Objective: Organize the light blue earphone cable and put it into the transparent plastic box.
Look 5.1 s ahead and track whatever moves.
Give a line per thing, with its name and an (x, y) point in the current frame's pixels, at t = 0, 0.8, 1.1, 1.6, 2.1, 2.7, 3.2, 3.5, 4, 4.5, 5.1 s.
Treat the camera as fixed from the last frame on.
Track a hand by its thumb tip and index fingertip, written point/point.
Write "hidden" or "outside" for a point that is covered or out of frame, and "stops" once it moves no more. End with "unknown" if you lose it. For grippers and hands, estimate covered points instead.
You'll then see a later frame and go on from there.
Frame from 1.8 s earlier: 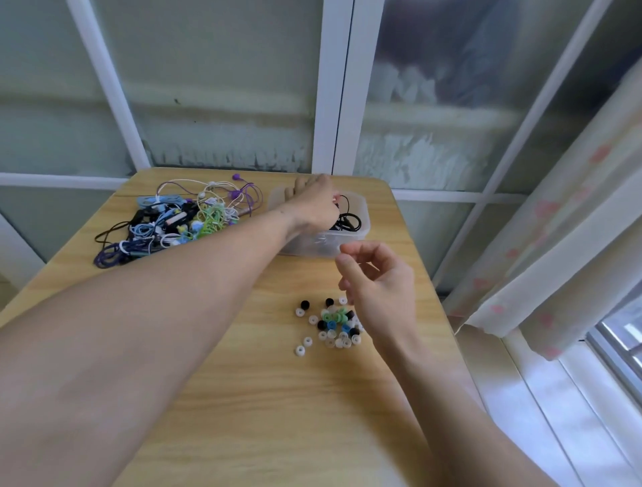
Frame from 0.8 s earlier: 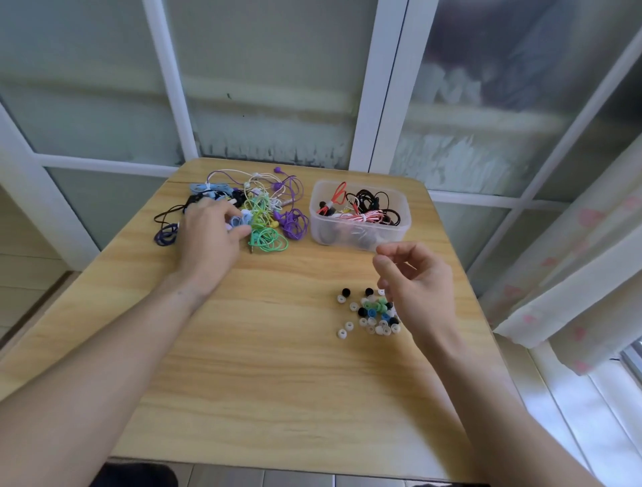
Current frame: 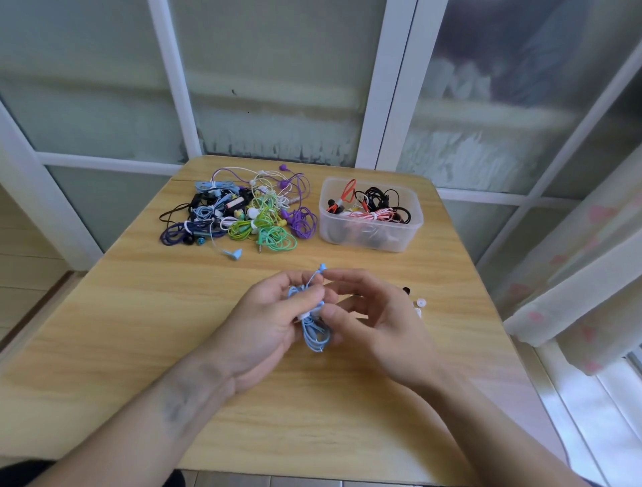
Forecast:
light blue earphones: (311, 316) (295, 343) (298, 347) (297, 338) (301, 343) (307, 344) (308, 345) (308, 345) (308, 343) (308, 339) (308, 344)
blue ear tip: (385, 314) (385, 314) (385, 314) (385, 314) (385, 314) hidden hidden hidden hidden (342, 299) (346, 302)
white ear tip: (362, 327) (362, 327) (358, 320) (356, 294) hidden hidden hidden hidden hidden hidden hidden
left hand: (324, 291)/(327, 284) (315, 303)/(313, 319) (322, 295)/(321, 320) (323, 295)/(331, 300) (315, 295)/(330, 295) (321, 300)/(333, 301) (323, 300)/(331, 301) (323, 301)/(332, 301) (318, 297)/(336, 291) (339, 299)/(345, 289) (343, 304)/(348, 291)
right hand: (322, 309)/(322, 274) (359, 331)/(349, 320) (358, 319)/(355, 317) (358, 298)/(357, 295) (400, 295)/(392, 298) (385, 308)/(383, 310) (386, 304)/(389, 310) (386, 296)/(389, 301) (377, 298)/(373, 294) (344, 312)/(345, 299) (356, 305)/(346, 297)

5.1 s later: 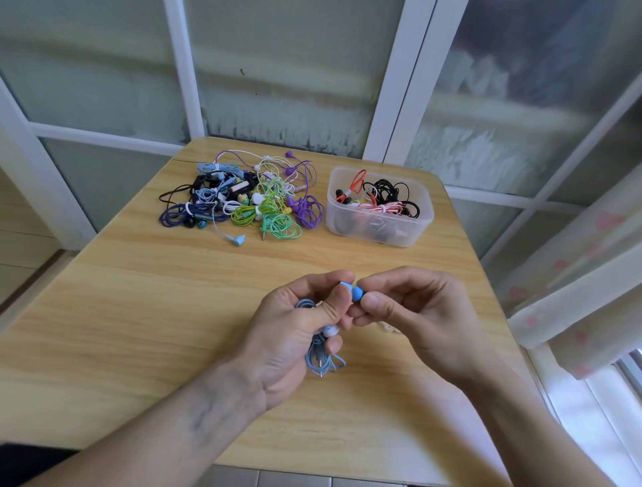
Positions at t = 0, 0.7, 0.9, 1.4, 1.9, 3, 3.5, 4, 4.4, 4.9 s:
light blue earphones: (323, 336) (324, 344) (323, 350) (323, 348) (323, 349) (318, 343) (314, 306) (308, 300) (312, 310) (313, 314)
blue ear tip: (357, 294) (359, 305) (358, 310) (360, 310) (360, 311) (352, 301) (358, 285) (359, 295) (362, 313) (359, 315)
left hand: (355, 297)/(360, 283) (358, 306)/(364, 298) (359, 311)/(364, 304) (359, 311)/(366, 304) (359, 311)/(366, 304) (354, 305)/(354, 297) (353, 291)/(356, 277) (350, 295)/(350, 288) (353, 309)/(354, 305) (349, 312)/(350, 309)
right hand: (367, 298)/(357, 290) (360, 310)/(352, 301) (358, 312)/(353, 306) (366, 315)/(360, 308) (363, 316)/(358, 310) (350, 305)/(354, 300) (366, 290)/(362, 286) (362, 305)/(362, 295) (365, 316)/(359, 306) (362, 327)/(361, 313)

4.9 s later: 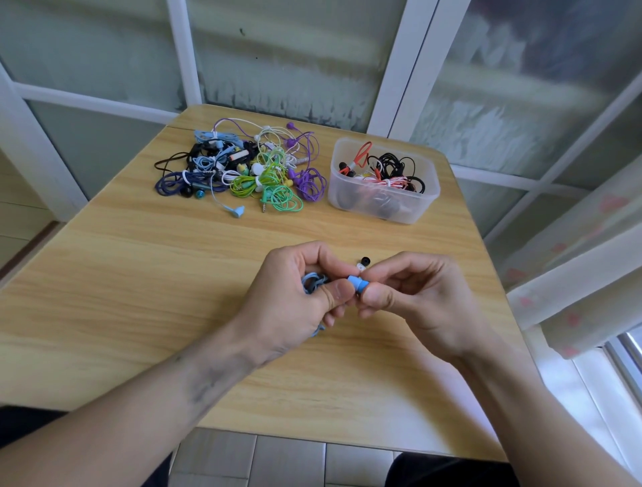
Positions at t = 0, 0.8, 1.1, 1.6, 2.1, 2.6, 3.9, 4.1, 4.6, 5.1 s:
light blue earphones: (316, 284) (311, 274) (313, 275) (322, 296) (324, 312) (315, 314) (318, 282) (318, 286) (321, 304) (321, 294)
blue ear tip: (363, 286) (357, 265) (363, 264) (375, 281) (374, 298) (361, 284) (361, 270) (360, 268) (363, 264) (370, 284)
left hand: (352, 284)/(353, 280) (348, 270)/(346, 267) (351, 265)/(348, 261) (366, 282)/(357, 276) (375, 299)/(366, 296) (358, 288)/(351, 284) (350, 272)/(348, 267) (352, 271)/(348, 266) (352, 267)/(350, 265) (363, 285)/(360, 280)
right hand: (366, 298)/(365, 284) (364, 269)/(349, 265) (369, 273)/(364, 261) (377, 297)/(374, 283) (378, 310)/(371, 294) (362, 290)/(364, 281) (363, 276)/(362, 262) (363, 274)/(362, 263) (363, 274)/(363, 258) (372, 296)/(368, 285)

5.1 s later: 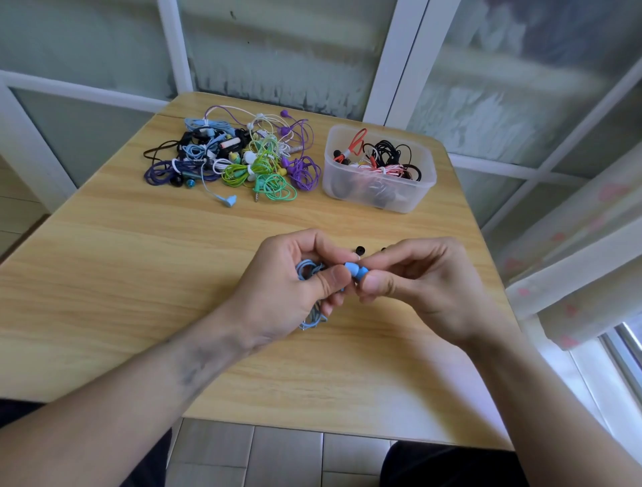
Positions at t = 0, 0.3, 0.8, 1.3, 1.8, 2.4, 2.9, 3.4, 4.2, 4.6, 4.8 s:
light blue earphones: (312, 283) (316, 314) (311, 287) (313, 308) (301, 273) (307, 259) (307, 270) (304, 273) (310, 288) (324, 272) (331, 272)
blue ear tip: (362, 272) (363, 284) (359, 289) (351, 265) (344, 259) (352, 252) (347, 258) (341, 261) (339, 246) (333, 232) hidden
left hand: (356, 273)/(352, 268) (358, 291)/(356, 287) (355, 287)/(349, 284) (349, 275)/(346, 269) (337, 263)/(335, 259) (343, 252)/(343, 247) (342, 260)/(341, 257) (340, 264)/(339, 260) (333, 251)/(334, 247) (332, 273)/(335, 239) (337, 264)/(336, 235)
right hand: (365, 284)/(360, 274) (364, 291)/(362, 276) (360, 298)/(363, 288) (351, 271)/(352, 258) (347, 265)/(346, 256) (357, 261)/(354, 258) (350, 265)/(348, 251) (349, 270)/(343, 260) (383, 238)/(378, 222) (407, 279)/(396, 279) (406, 277)/(399, 277)

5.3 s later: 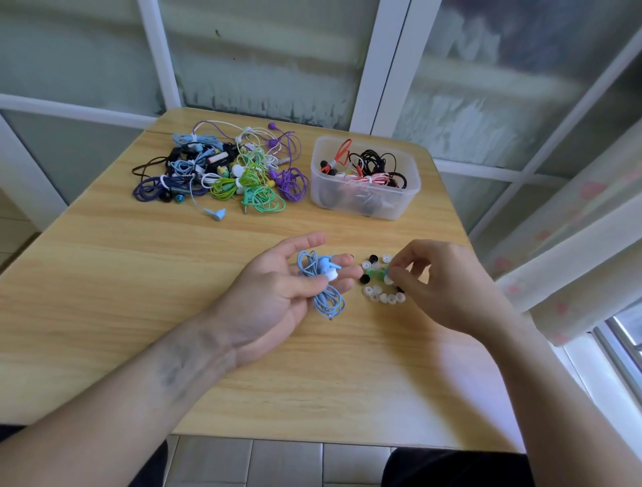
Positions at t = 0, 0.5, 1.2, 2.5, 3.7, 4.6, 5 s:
light blue earphones: (324, 281) (322, 281) (295, 288) (298, 292) (292, 288) (287, 270) (285, 272)
blue ear tip: (387, 271) (388, 250) (341, 274) (338, 280) (327, 281) (327, 265) (323, 261)
left hand: (331, 282)/(333, 240) (329, 263)/(335, 251) (337, 265)/(330, 273) (340, 279)/(338, 274) (329, 276)/(328, 274) (336, 265)/(324, 267) (323, 256)/(319, 259)
right hand: (392, 269)/(392, 276) (391, 254)/(384, 245) (343, 290)/(344, 271) (347, 300)/(348, 274) (340, 287)/(332, 280) (335, 286)/(331, 269) (332, 266)/(324, 256)

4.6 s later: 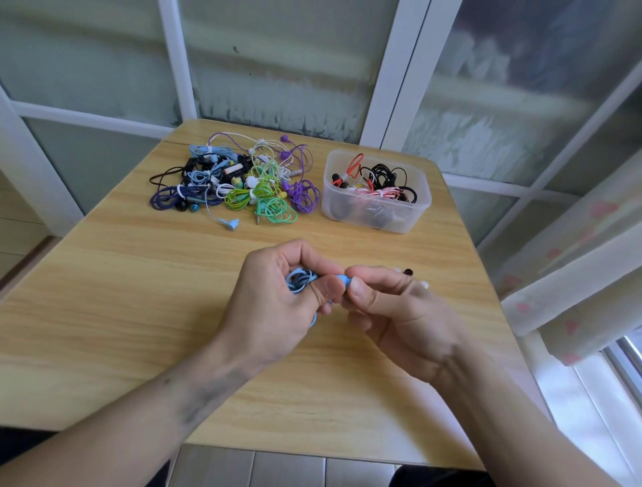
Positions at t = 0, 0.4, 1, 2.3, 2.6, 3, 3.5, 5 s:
light blue earphones: (302, 282) (299, 284) (301, 283) (308, 310) (300, 283) (298, 276) (310, 283) (336, 201)
blue ear tip: hidden hidden hidden (356, 322) hidden hidden hidden (346, 216)
blue ear tip: (347, 281) (340, 276) (350, 287) (350, 298) (343, 273) (343, 271) (354, 272) (353, 169)
left hand: (350, 278)/(338, 280) (336, 269)/(333, 272) (347, 277)/(339, 276) (352, 294)/(343, 296) (344, 274)/(332, 273) (347, 270)/(334, 273) (355, 272)/(344, 260) (350, 161)/(348, 165)
right hand: (351, 300)/(345, 282) (345, 279)/(338, 269) (355, 292)/(350, 283) (353, 296)/(353, 291) (346, 278)/(340, 271) (344, 276)/(344, 266) (359, 281)/(350, 268) (407, 228)/(403, 220)

